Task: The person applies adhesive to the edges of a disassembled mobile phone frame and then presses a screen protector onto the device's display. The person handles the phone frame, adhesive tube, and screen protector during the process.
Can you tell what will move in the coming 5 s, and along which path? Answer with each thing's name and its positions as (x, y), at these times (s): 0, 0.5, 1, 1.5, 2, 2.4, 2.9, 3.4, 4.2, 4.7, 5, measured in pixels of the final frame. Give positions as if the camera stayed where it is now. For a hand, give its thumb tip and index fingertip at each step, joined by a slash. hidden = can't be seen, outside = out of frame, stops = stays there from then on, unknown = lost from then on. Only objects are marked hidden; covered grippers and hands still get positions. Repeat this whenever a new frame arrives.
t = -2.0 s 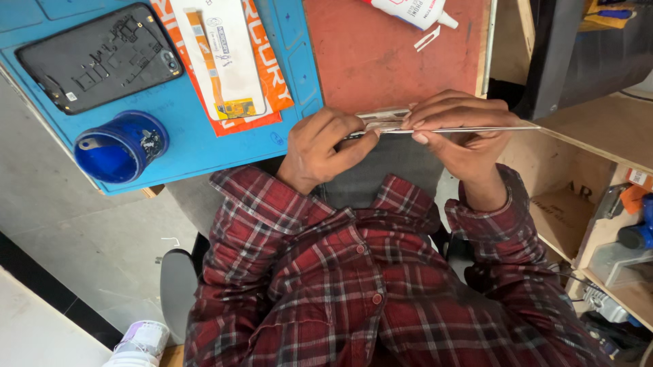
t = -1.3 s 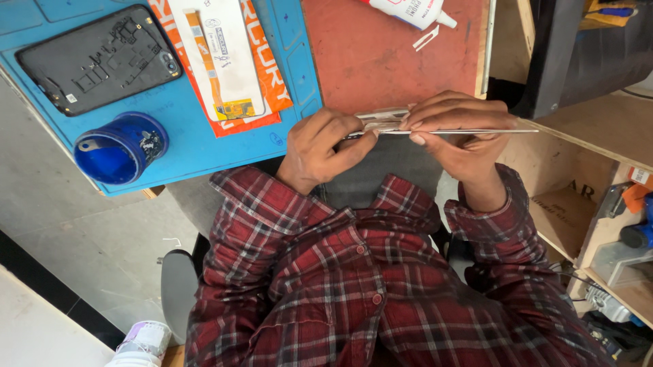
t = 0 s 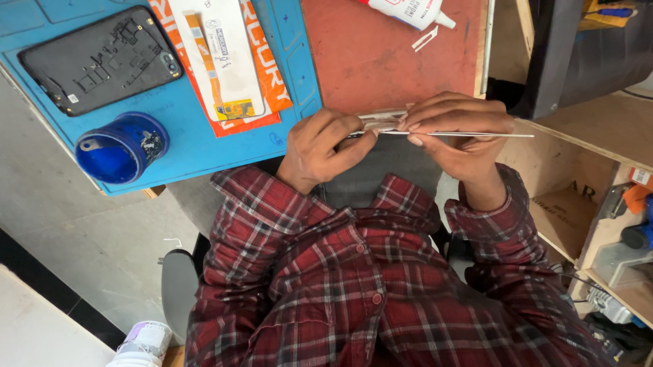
left hand: (367, 139)/(374, 132) (367, 138)/(369, 135) (369, 139)/(371, 135) (366, 139)/(371, 136) (366, 141)/(371, 137) (368, 141)/(370, 138) (365, 140)/(371, 136) (362, 140)/(370, 139) (361, 140)/(364, 138) (359, 131)/(362, 131) (366, 132)/(360, 131)

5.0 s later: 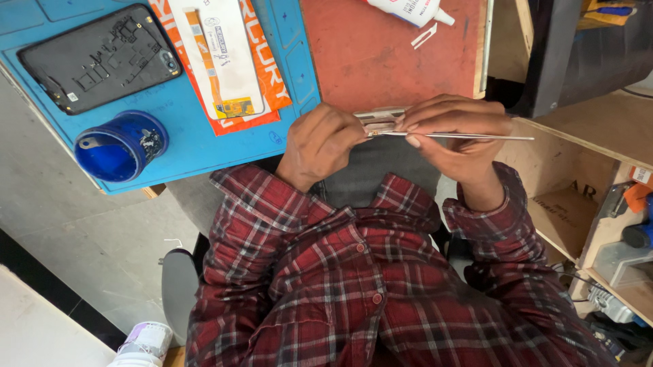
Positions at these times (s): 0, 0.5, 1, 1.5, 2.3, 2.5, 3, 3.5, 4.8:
phone frame: (381, 122) (385, 127) (377, 103) (368, 101) (363, 118) (353, 158) (370, 150) (362, 152) (337, 152)
metal tweezers: (456, 136) (574, 93) (471, 83) (408, 51) (386, 84) stops
red and white adhesive tube: (398, 5) (398, 5) (398, 5) (398, 5) (398, 5) (398, 5) (398, 5) (398, 5) (351, 40)
small white tube cap: (445, 17) (445, 17) (445, 17) (445, 17) (445, 17) (445, 17) (445, 17) (445, 17) (450, 83)
left hand: (365, 130)/(359, 128) (344, 139)/(351, 133) (329, 119)/(337, 107) (319, 129)/(337, 102) (293, 130)/(274, 88) (326, 152)/(331, 103) (336, 146)/(331, 116) (332, 139)/(326, 115) (296, 139)/(340, 99)
right hand: (408, 136)/(415, 129) (547, 73)/(534, 62) (454, 83)/(454, 65) (417, 53)/(412, 44) (382, 161)/(394, 88) (386, 214)/(368, 122) (443, 167)/(361, 142) (433, 154)/(357, 142) (436, 77)/(444, 42)

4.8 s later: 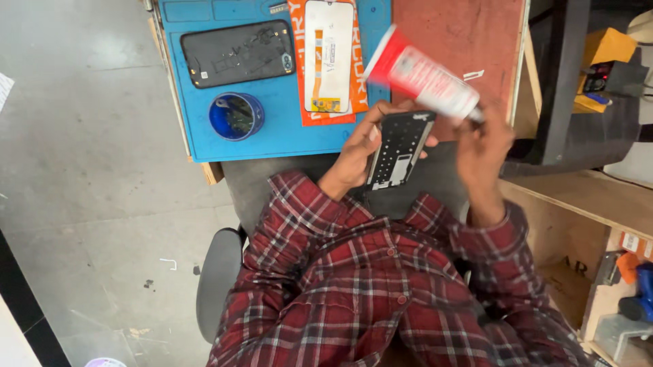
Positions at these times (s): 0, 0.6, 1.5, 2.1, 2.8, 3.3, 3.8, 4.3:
phone frame: (400, 150) (396, 147) (379, 139) (395, 126) (417, 103) stops
red and white adhesive tube: (420, 76) (393, 97) (386, 86) (484, 46) (478, 111) (466, 113) (457, 113) (455, 111)
small white tube cap: (480, 116) (460, 126) (433, 48) (458, 46) (490, 44) stops
left hand: (375, 133)/(405, 115) (367, 126)/(396, 114) (347, 119)/(374, 106) (361, 117)/(384, 95) (388, 98)/(398, 76) (394, 98)/(404, 79) (388, 96)/(409, 81) (387, 95)/(407, 80)
right hand: (462, 119)/(472, 95) (458, 127)/(460, 116) (435, 65)/(434, 40) (515, 64)/(510, 35) (463, 112)/(468, 78) (443, 122)/(455, 89) (435, 127)/(452, 88) (434, 124)/(450, 86)

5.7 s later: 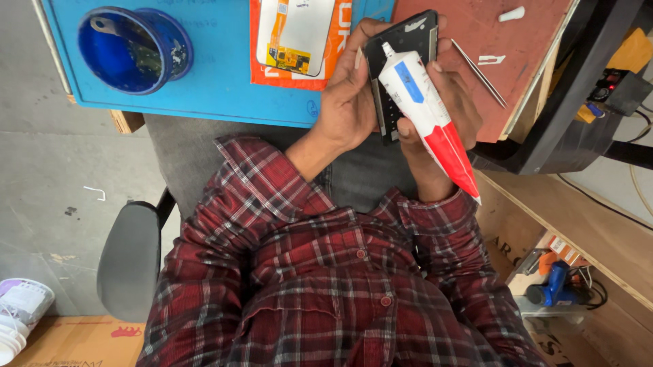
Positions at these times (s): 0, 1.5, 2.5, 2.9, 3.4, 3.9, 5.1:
right hand: (398, 123)/(434, 63) (388, 128)/(426, 69) (389, 129)/(424, 67) (388, 133)/(423, 69) (387, 132)/(421, 67) (389, 133)/(418, 67) (402, 129)/(420, 69)

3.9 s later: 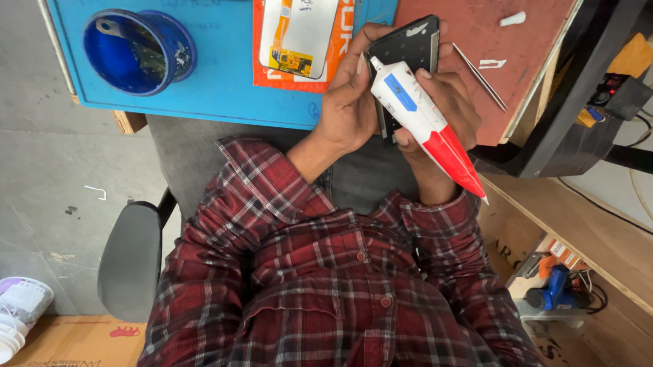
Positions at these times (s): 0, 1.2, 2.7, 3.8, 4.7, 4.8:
red and white adhesive tube: (424, 123) (431, 122) (448, 133) (459, 137) (457, 148) (457, 148)
right hand: (391, 135)/(420, 70) (403, 132)/(422, 72) (418, 136)/(427, 84) (437, 131)/(427, 90) (428, 142)/(426, 104) (428, 144)/(426, 105)

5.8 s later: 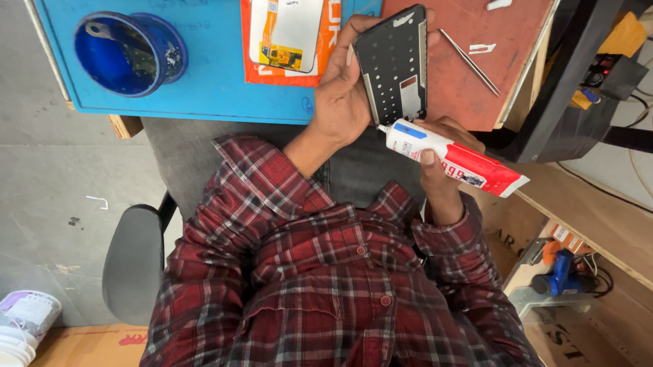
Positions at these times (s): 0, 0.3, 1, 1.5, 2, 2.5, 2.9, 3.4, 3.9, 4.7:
red and white adhesive tube: (451, 158) (451, 163) (455, 171) (449, 171) (451, 173) (448, 174) (453, 176) (448, 176) (454, 175) (454, 176)
right hand: (422, 153)/(419, 121) (424, 156)/(420, 127) (428, 165)/(424, 135) (421, 167)/(421, 132) (423, 169)/(422, 136) (422, 170)/(423, 137) (427, 172)/(426, 138) (424, 172)/(426, 139) (430, 172)/(429, 137) (430, 171)/(431, 137)

